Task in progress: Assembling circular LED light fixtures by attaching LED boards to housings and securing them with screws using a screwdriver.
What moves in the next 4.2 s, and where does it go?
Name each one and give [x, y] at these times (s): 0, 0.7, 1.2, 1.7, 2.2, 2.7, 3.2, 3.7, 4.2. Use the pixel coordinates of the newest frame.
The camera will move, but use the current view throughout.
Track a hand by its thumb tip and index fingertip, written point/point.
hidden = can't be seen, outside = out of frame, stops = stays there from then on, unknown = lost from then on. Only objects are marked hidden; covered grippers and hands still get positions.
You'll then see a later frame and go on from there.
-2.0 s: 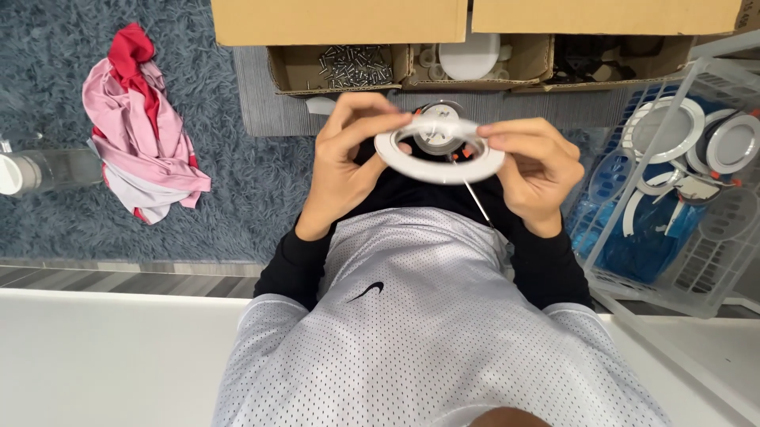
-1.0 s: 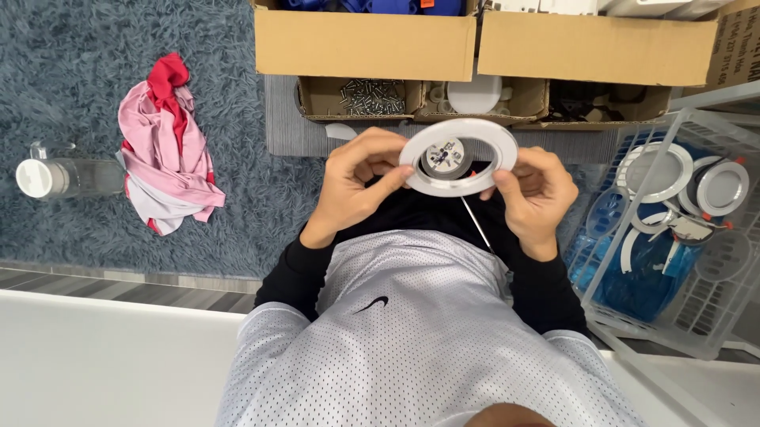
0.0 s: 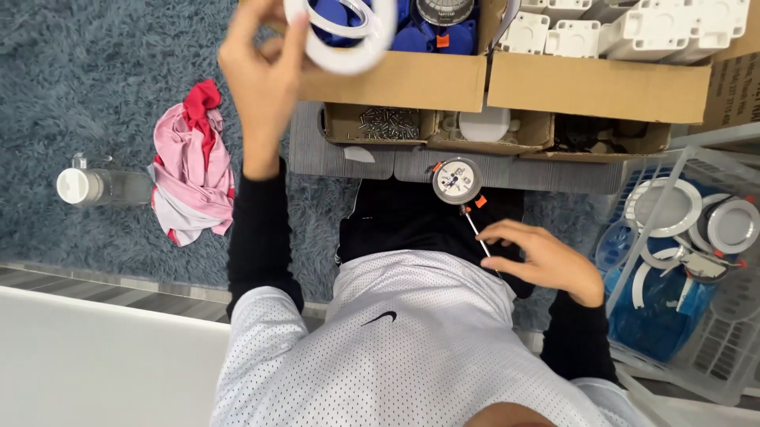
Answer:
orange-handled screwdriver: [468, 216] [474, 225] [473, 224] [542, 241] [562, 203] [530, 176] [506, 161] [519, 179] [500, 174]
left hand: [305, 20]/outside [344, 53]/[349, 50] [443, 203]/[435, 182] [472, 226]/[446, 168] [477, 218]/[460, 171] [476, 214]/[461, 172] [474, 209]/[462, 171] stops
right hand: [486, 266]/[479, 240] [457, 211]/[473, 204] [462, 226]/[475, 210] [542, 276]/[540, 260] [604, 241]/[681, 265] [559, 224]/[620, 236] [510, 213]/[548, 224] [542, 233]/[601, 238] [529, 247]/[566, 243]

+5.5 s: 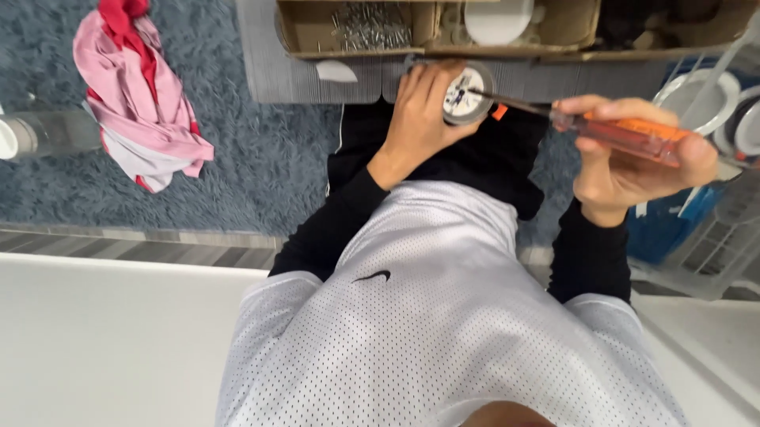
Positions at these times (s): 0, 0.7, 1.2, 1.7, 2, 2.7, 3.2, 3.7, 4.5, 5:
grey LED housing with orange clips: [467, 93] [470, 98] [471, 95] [465, 89] [468, 91] [466, 138] [488, 133] [493, 131] [424, 112] [422, 103]
orange-handled screwdriver: [576, 125] [547, 131] [541, 129] [522, 125] [613, 113] [526, 172] [563, 148] [559, 147] [566, 186] [596, 206]
left hand: [479, 110]/[460, 65] [484, 116]/[464, 73] [482, 116]/[464, 72] [481, 107]/[464, 62] [484, 110]/[465, 63] [490, 169]/[481, 108] [472, 160]/[477, 108] [484, 164]/[475, 79] [410, 114]/[402, 62] [408, 105]/[386, 49]
right hand: [580, 134]/[691, 145] [551, 147]/[629, 155] [542, 150]/[600, 160] [510, 130]/[542, 133] [631, 116]/[715, 115] [484, 162]/[498, 142] [512, 144]/[546, 133] [514, 141]/[533, 135] [589, 181]/[575, 166] [670, 270]/[684, 230]

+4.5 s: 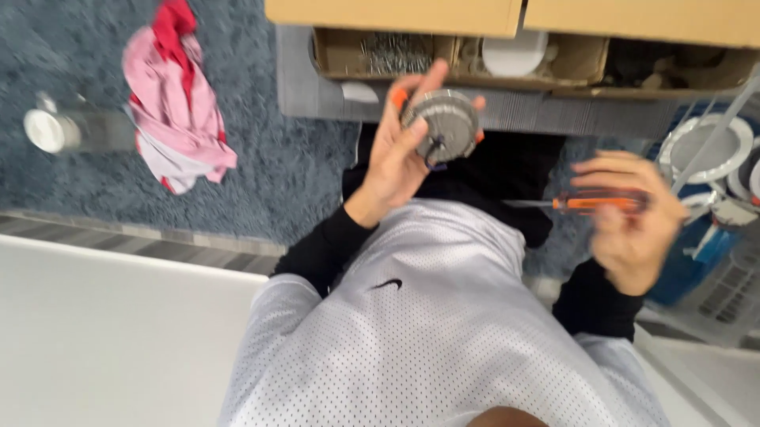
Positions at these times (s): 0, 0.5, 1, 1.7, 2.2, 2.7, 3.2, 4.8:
grey LED housing with orange clips: [441, 125] [440, 116] [437, 112] [438, 109] [441, 105] [443, 106] [439, 105] [421, 100]
orange-handled screwdriver: [572, 203] [600, 224] [581, 224] [560, 239] [577, 239] [574, 238] [574, 236] [606, 213]
left hand: [428, 125]/[423, 78] [426, 117]/[410, 65] [431, 118]/[408, 65] [437, 118]/[417, 80] [441, 117]/[412, 67] [442, 119]/[414, 64] [439, 116]/[410, 62] [430, 105]/[409, 41]
right hand: [595, 199]/[582, 185] [670, 288]/[685, 250] [605, 244]/[645, 238] [575, 283]/[628, 260] [606, 297]/[654, 269] [599, 296]/[650, 267] [599, 299]/[651, 269] [626, 255]/[645, 214]

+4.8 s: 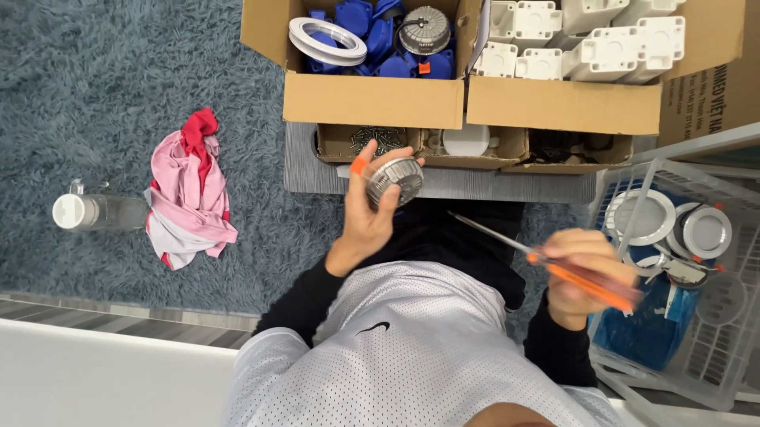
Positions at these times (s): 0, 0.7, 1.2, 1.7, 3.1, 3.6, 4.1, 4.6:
grey LED housing with orange clips: [394, 181] [417, 56] [415, 43] [414, 30] stops
orange-handled screwdriver: [544, 260] [455, 238] [502, 232] [494, 223] stops
white trim ring: [707, 232] [707, 232] hidden hidden [730, 267] [475, 240] [448, 220] [438, 214]
white diffuser disc: [707, 232] [707, 232] hidden hidden [733, 267] [474, 237] [441, 214] hidden
left hand: [400, 184]/[382, 143] [361, 31]/[348, 27] unknown
right hand: [564, 292]/[571, 258] [426, 248]/[426, 231] [469, 246]/[469, 230] [712, 256]/[726, 269] [758, 301]/[759, 286] [504, 230]/[490, 190] [473, 238]/[456, 188] [452, 236]/[451, 190]

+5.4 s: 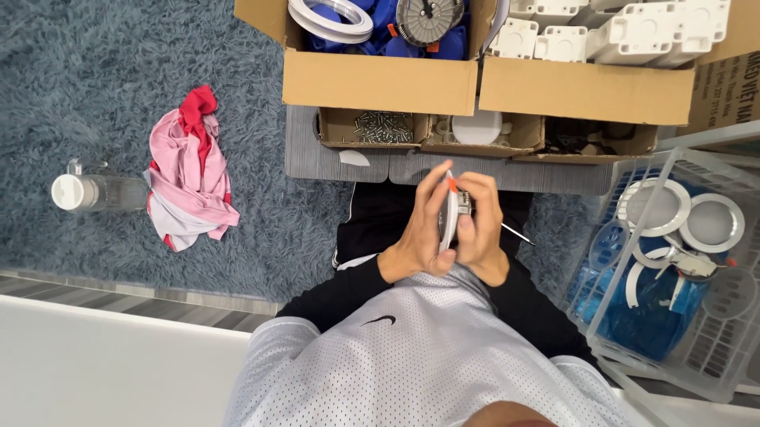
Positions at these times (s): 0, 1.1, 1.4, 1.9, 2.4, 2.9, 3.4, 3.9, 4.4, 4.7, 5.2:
white trim ring: [449, 213] [440, 205] [439, 210] [414, 210] [396, 204] [408, 208] [407, 202] [393, 183] [426, 204] [435, 201] [445, 181]
grey LED housing with orange clips: [463, 205] [455, 209] [453, 212] [498, 194] [455, 188] [452, 182] stops
white diffuser disc: hidden hidden hidden [417, 209] [402, 207] [416, 214] [431, 216] [492, 168] [476, 129] stops
left hand: [453, 254]/[448, 175] [435, 223]/[451, 163] [425, 189]/[457, 163] [402, 196]/[418, 174] [391, 196]/[403, 163] [403, 198]/[414, 164] [414, 201]/[416, 159] [392, 190]/[396, 152] [418, 206]/[435, 192] [418, 211]/[425, 182] [410, 204]/[401, 149]
right hand: [463, 220]/[454, 180] [439, 228]/[453, 183] [442, 229]/[458, 185] [505, 217]/[510, 172] [452, 212]/[468, 190] [450, 204]/[476, 173] [471, 228]/[492, 196] [500, 173]/[507, 170] [448, 208]/[448, 182] [453, 205]/[454, 196] [473, 214]/[471, 187]

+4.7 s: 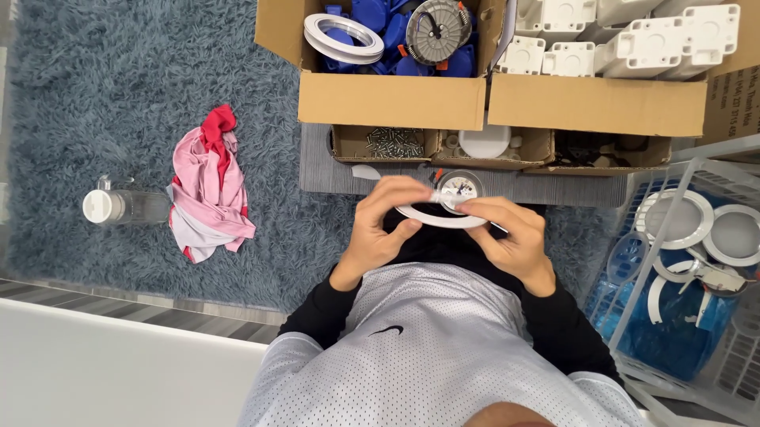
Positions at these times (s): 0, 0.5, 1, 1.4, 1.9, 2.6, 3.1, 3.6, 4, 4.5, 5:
orange-handled screwdriver: [487, 220] [487, 220] [487, 220] [487, 220] [487, 220] [487, 220] [487, 220] [494, 224] [482, 220] [565, 219] [535, 183]
white trim ring: [442, 212] [452, 193] [457, 212] [455, 217] [462, 204] [422, 174] hidden hidden hidden hidden hidden
left hand: [425, 222]/[432, 194] [418, 215]/[408, 161] [419, 212]/[424, 205] [421, 211]/[421, 208] [425, 216]/[423, 205] [385, 175]/[379, 161] [306, 68]/[289, 56] unknown
right hand: [460, 216]/[461, 207] [479, 225]/[477, 198] [484, 208]/[494, 199] [482, 204]/[492, 204] [490, 207]/[505, 195] [479, 245]/[479, 219] [465, 244]/[467, 229] [472, 227]/[481, 217] [487, 254]/[485, 236] [609, 254]/[657, 237] [557, 206]/[625, 204]

